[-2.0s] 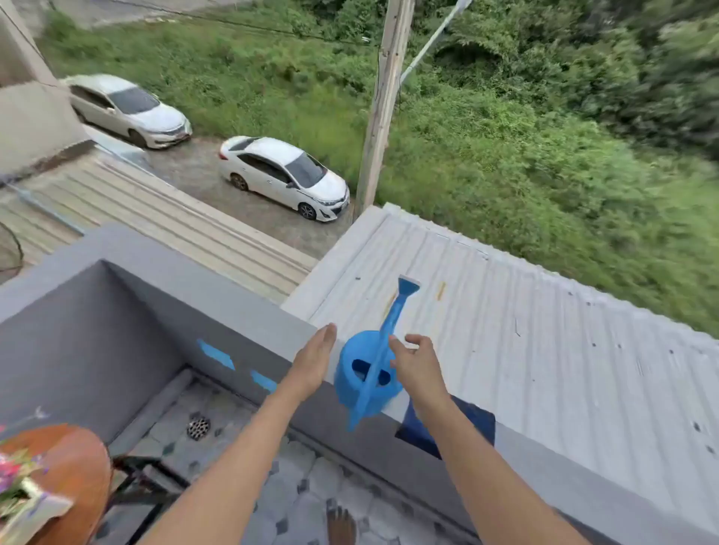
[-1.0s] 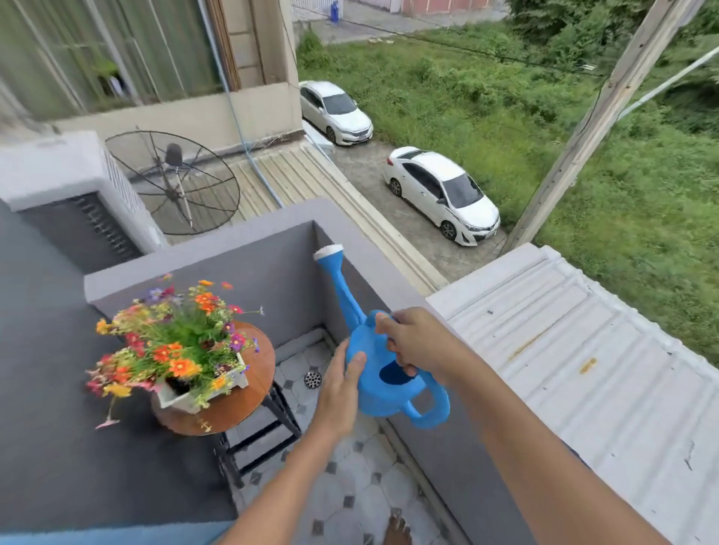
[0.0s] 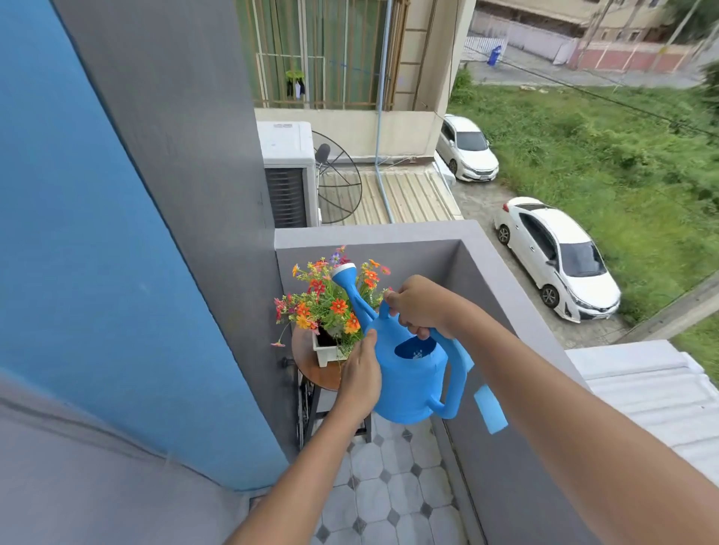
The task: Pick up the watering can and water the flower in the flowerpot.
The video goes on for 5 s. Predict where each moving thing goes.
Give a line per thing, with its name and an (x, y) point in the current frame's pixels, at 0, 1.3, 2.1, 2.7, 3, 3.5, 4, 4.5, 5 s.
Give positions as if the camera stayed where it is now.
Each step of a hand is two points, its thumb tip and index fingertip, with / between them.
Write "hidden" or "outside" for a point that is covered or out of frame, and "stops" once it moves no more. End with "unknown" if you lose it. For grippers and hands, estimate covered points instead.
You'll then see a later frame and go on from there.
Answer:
blue watering can: (406, 366) (439, 373) (457, 400) (458, 392) (453, 387) (509, 396) (632, 431) (640, 437) (642, 436)
left hand: (376, 326)/(389, 332) (405, 330)/(420, 339) (418, 356)/(424, 356) (424, 349)/(432, 354) (428, 342)/(433, 353) (515, 348)/(517, 363) (664, 397)/(654, 410) (662, 399)/(658, 411) (662, 393)/(663, 396)
right hand: (389, 295)/(395, 321) (423, 298)/(425, 318) (428, 323)/(438, 344) (434, 316)/(443, 340) (438, 311)/(448, 334) (551, 343)/(551, 363) (707, 412)/(688, 418) (709, 420)/(693, 419) (705, 421)/(682, 416)

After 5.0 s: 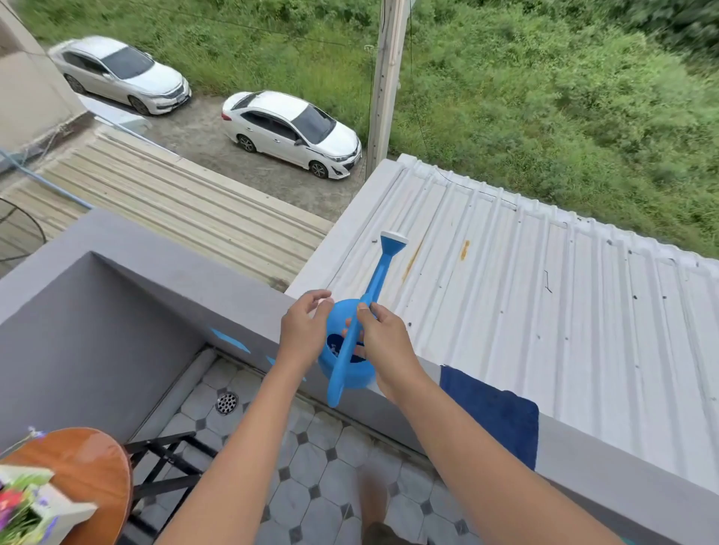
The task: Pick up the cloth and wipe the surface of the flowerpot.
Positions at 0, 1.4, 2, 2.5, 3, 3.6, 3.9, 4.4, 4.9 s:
blue watering can: (351, 340) (338, 356) stops
dark blue cloth: (493, 414) (467, 425) (360, 485) outside (96, 501) (117, 467) (100, 466) outside outside
white flowerpot with colorful flowers: (28, 508) (28, 508) (28, 508) (28, 508) (28, 508) (28, 508) outside outside outside
left hand: (330, 299)/(336, 296) (454, 407)/(445, 412) (335, 479)/(319, 474) outside outside (47, 526)/(61, 506) (39, 537)/(55, 513) outside outside
right hand: (362, 305)/(351, 311) (490, 424)/(495, 428) (390, 497)/(409, 486) (122, 544)/outside (100, 492)/(102, 482) (118, 458)/(120, 453) (99, 456)/(99, 447) outside outside

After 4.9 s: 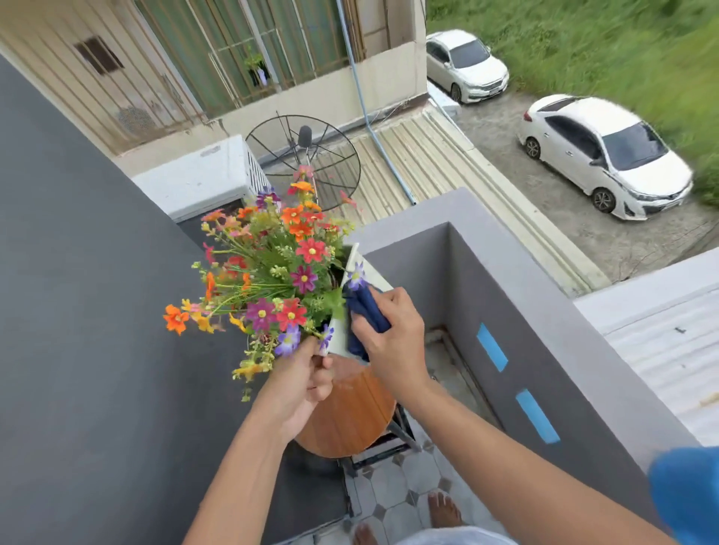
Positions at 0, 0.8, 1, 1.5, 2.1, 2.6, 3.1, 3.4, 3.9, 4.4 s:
dark blue cloth: (364, 315) (353, 320) (351, 323) (368, 319) (366, 297) (397, 291) (349, 307) (352, 319) (389, 269) (368, 305)
white flowerpot with colorful flowers: (294, 287) (280, 255) (274, 254) (287, 262) (291, 261) (297, 278) (286, 259) (282, 257) (295, 260) (290, 248)
left hand: (319, 344)/(318, 353) (287, 309)/(301, 315) (287, 312)/(295, 318) (304, 322)/(308, 327) (307, 322)/(316, 331) (318, 349)/(319, 354) (309, 325)/(313, 326) (305, 319)/(317, 327) (317, 339)/(327, 340) (312, 321)/(317, 326)
right hand: (363, 319)/(358, 310) (357, 343)/(349, 311) (358, 335)/(349, 302) (368, 329)/(361, 317) (362, 308)/(357, 299) (398, 285)/(404, 304) (346, 323)/(341, 312) (348, 325)/(345, 314) (387, 267)/(387, 278) (361, 314)/(360, 321)

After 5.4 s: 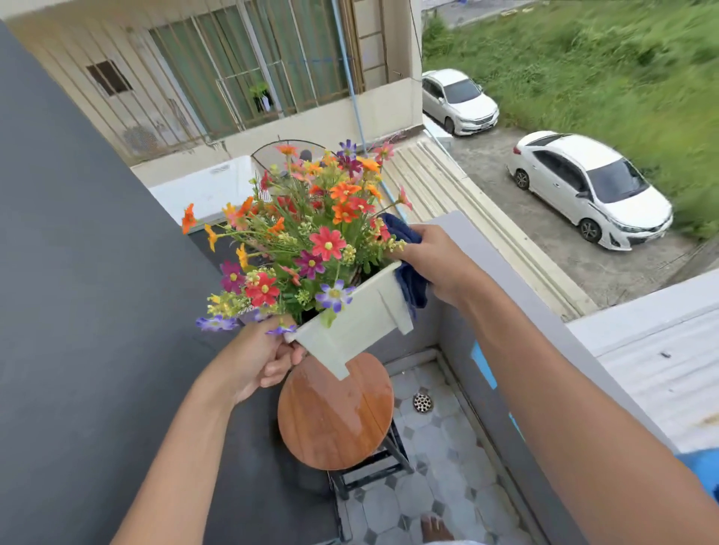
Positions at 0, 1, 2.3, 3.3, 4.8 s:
dark blue cloth: (408, 264) (390, 272) (381, 253) (378, 225) (408, 243)
white flowerpot with colorful flowers: (326, 275) (324, 248) (312, 248) (305, 236) (314, 249)
left hand: (293, 333)/(294, 348) (344, 284)/(355, 292) (333, 313)/(340, 319) (335, 293)/(335, 305) (326, 313)/(337, 319)
right hand: (384, 253)/(393, 247) (374, 277)/(401, 288) (389, 247)/(383, 255) (373, 215)/(374, 222) (415, 226)/(410, 238)

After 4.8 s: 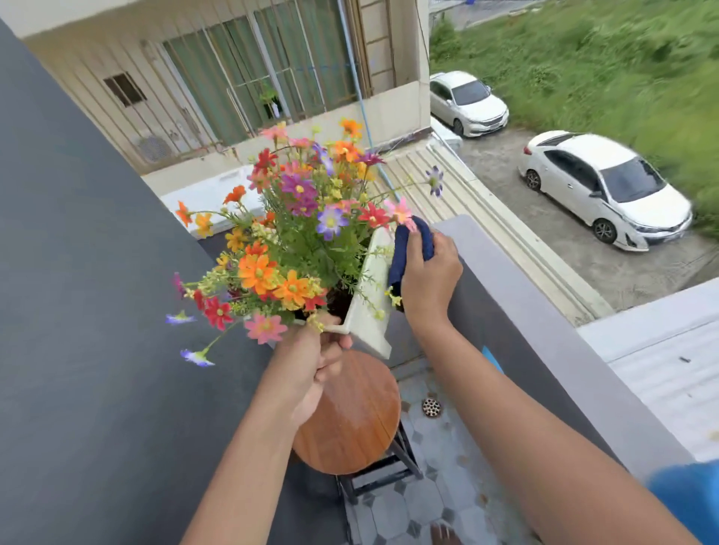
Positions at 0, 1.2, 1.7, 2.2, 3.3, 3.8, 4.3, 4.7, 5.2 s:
dark blue cloth: (409, 249) (406, 263) (417, 298) (408, 307) (362, 231) (362, 295) (391, 204) (363, 302) (387, 251)
white flowerpot with colorful flowers: (315, 256) (310, 248) (330, 276) (348, 257) (290, 250) (285, 237) (305, 250) (293, 232) (304, 239)
left hand: (327, 320)/(337, 325) (299, 313)/(297, 325) (295, 325)/(285, 336) (278, 289)/(284, 296) (310, 297)/(321, 308) (303, 289)/(309, 296) (329, 304)/(335, 317) (315, 287)/(320, 297) (329, 296)/(333, 304)
right hand: (416, 233)/(411, 244) (396, 211)/(410, 242) (390, 246)/(390, 255) (391, 255)/(406, 273) (346, 239)/(355, 225) (356, 293)/(354, 279) (389, 242)/(401, 220) (355, 307)/(358, 282) (385, 230)/(388, 227)

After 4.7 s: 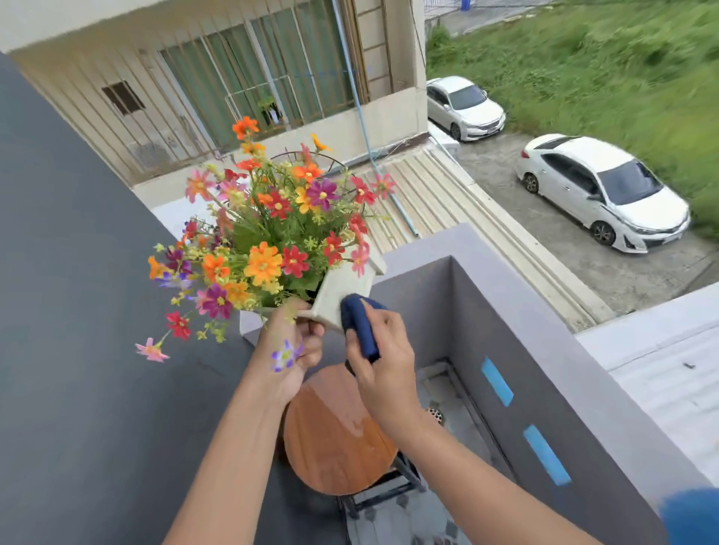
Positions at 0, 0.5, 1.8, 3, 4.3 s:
dark blue cloth: (359, 325) (384, 272) (388, 278) (394, 305) (354, 355)
white flowerpot with colorful flowers: (286, 253) (297, 260) (292, 266) (319, 288) (276, 296)
left hand: (310, 309)/(315, 320) (325, 319)/(329, 329) (318, 328)/(326, 344) (270, 333)/(284, 344) (285, 341)/(294, 351)
right hand: (352, 329)/(355, 303) (382, 250)/(385, 246) (377, 266)/(376, 255) (373, 288)/(401, 301) (360, 349)/(361, 359)

